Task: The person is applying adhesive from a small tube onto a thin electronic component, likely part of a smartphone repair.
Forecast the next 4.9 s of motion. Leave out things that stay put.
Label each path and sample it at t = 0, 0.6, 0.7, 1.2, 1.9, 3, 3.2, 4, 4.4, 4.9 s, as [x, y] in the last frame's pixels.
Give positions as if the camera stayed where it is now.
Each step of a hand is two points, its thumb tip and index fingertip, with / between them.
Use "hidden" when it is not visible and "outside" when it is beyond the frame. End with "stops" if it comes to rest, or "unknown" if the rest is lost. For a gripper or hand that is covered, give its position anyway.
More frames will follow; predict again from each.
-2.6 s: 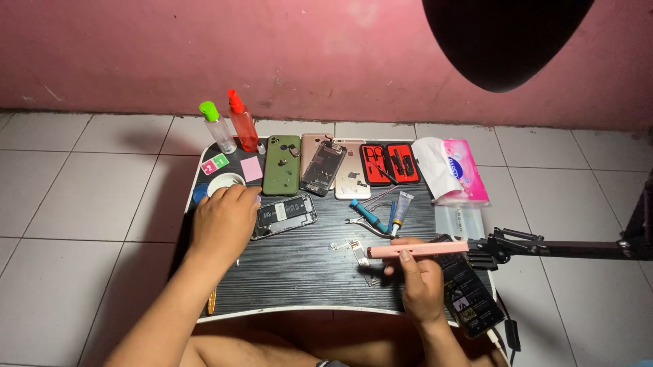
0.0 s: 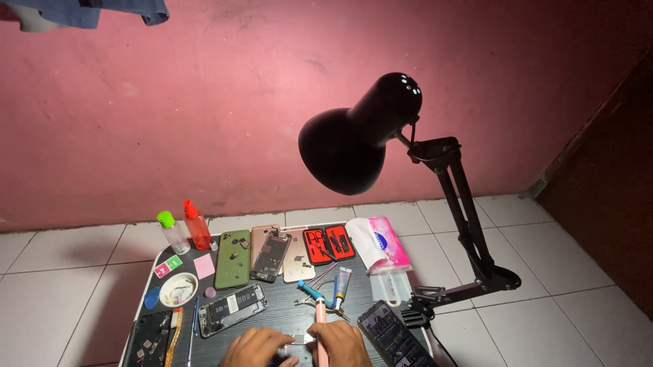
pink pen-shaped tool: [321, 331] [340, 331] [338, 336] [352, 319] [350, 323] [350, 321] [346, 326] [350, 327] [347, 328] [348, 322]
left hand: [300, 363]/[297, 352] [286, 357]/[282, 340] [286, 353]/[280, 338] outside/[287, 336] [284, 362]/[282, 331] [298, 351]/[291, 324] [317, 335]/[318, 314] [327, 332]/[319, 336] [328, 335]/[322, 335] [310, 333]/[307, 300]
right hand: [318, 349]/[310, 338] [315, 326]/[316, 312] [313, 327]/[312, 314] [332, 319]/[325, 307] [336, 328]/[327, 324] [336, 327]/[327, 324] [340, 327]/[322, 322] [339, 329]/[324, 323] [337, 327]/[321, 321] [342, 320]/[328, 318]

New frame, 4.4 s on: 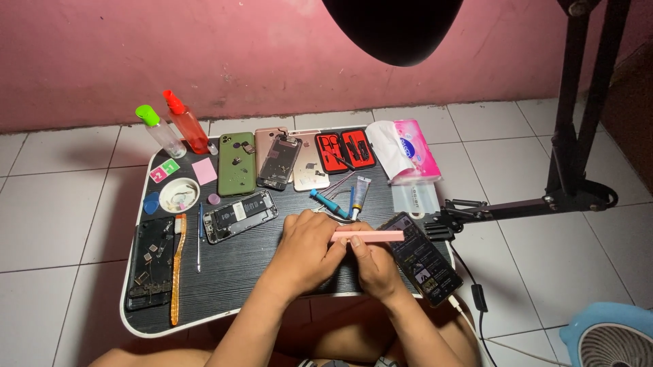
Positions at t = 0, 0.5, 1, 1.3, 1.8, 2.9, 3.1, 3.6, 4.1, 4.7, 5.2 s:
left hand: [345, 243]/[338, 241] [326, 240]/[322, 206] [322, 306]/[304, 243] [318, 304]/[306, 243] [320, 305]/[306, 243] [317, 273]/[297, 227] [310, 263]/[297, 228] [299, 249]/[297, 230] stops

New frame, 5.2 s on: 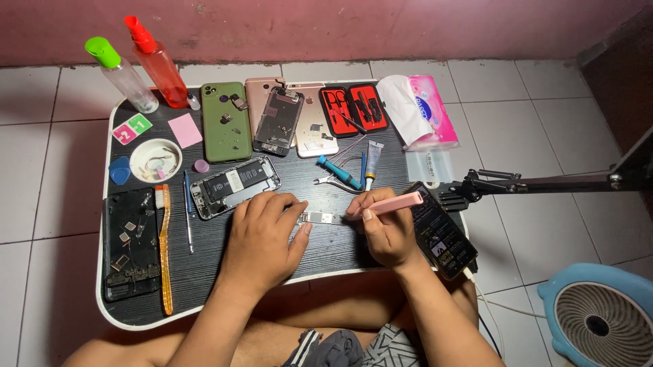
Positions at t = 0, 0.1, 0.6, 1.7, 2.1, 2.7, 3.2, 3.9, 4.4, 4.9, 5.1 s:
pink pen-shaped tool: [389, 205] [389, 207] [389, 208] [389, 207] [394, 204] [415, 207] [410, 205] [387, 209] [385, 205] stops
left hand: [308, 224]/[304, 206] [308, 224]/[305, 207] [307, 224]/[305, 208] [300, 221]/[280, 234] [325, 237]/[310, 232] [372, 264]/[339, 215] [370, 271]/[346, 220] [317, 235]/[314, 231] [328, 237]/[325, 216] [320, 233]/[318, 210] [320, 234]/[317, 210]
right hand: [365, 208]/[363, 210] [365, 208]/[363, 211] [365, 210]/[362, 213] [365, 209]/[361, 211] [373, 204]/[369, 208] [394, 205]/[389, 203] [390, 205]/[384, 203] [370, 212]/[363, 212] [369, 209]/[362, 211] stops

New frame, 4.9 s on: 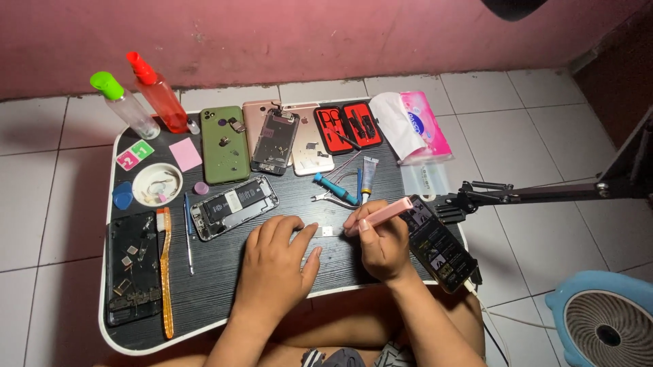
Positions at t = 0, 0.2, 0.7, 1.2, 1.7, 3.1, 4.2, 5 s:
pink pen-shaped tool: [381, 215] [378, 215] [377, 215] [379, 215] [380, 216] [381, 226] [375, 219] [368, 203]
left hand: [316, 250]/[314, 227] [317, 250]/[313, 227] [317, 249]/[311, 225] [317, 247]/[305, 223] [317, 248]/[304, 223] [318, 248]/[305, 223] [313, 246]/[305, 226] [315, 247]/[300, 223]
right hand: [364, 220]/[356, 226] [362, 220]/[356, 222] [361, 219]/[354, 219] [359, 217]/[355, 221] [362, 218]/[355, 220] [364, 224]/[352, 216] [356, 216]/[350, 219] [353, 208]/[342, 225]

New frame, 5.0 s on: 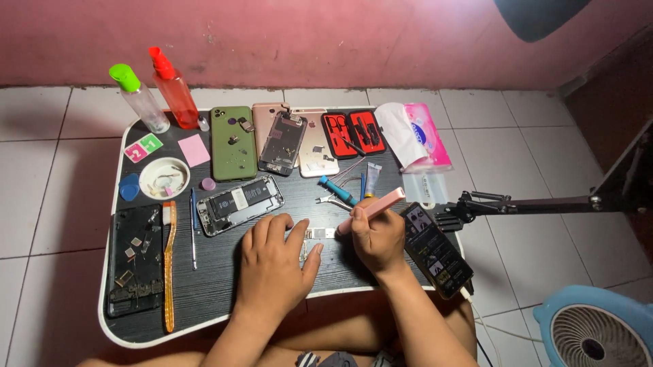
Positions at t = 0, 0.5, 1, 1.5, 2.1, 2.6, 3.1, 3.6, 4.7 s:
pink pen-shaped tool: [372, 210] [366, 218] [370, 217] [370, 220] [368, 223] [370, 222] [369, 222] [381, 218] [384, 219]
left hand: [319, 251]/[305, 227] [309, 250]/[305, 228] [312, 251]/[319, 233] [316, 251]/[320, 244] [314, 247]/[314, 234] [313, 247]/[319, 244] [314, 244]/[313, 235] stops
right hand: [359, 215]/[346, 231] [353, 216]/[343, 229] [356, 220]/[344, 223] [357, 223]/[355, 224] [353, 225]/[352, 224] [353, 222]/[349, 227] [349, 223]/[346, 226] [364, 218]/[356, 221] [367, 217]/[363, 222]

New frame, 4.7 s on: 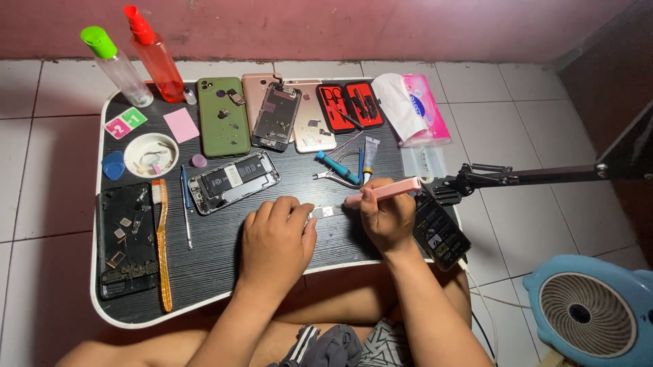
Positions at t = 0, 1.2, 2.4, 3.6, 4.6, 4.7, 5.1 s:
pink pen-shaped tool: [384, 192] [379, 192] [377, 195] stops
right hand: [366, 190]/[362, 196] [365, 197]/[354, 204] [362, 198]/[359, 199] stops

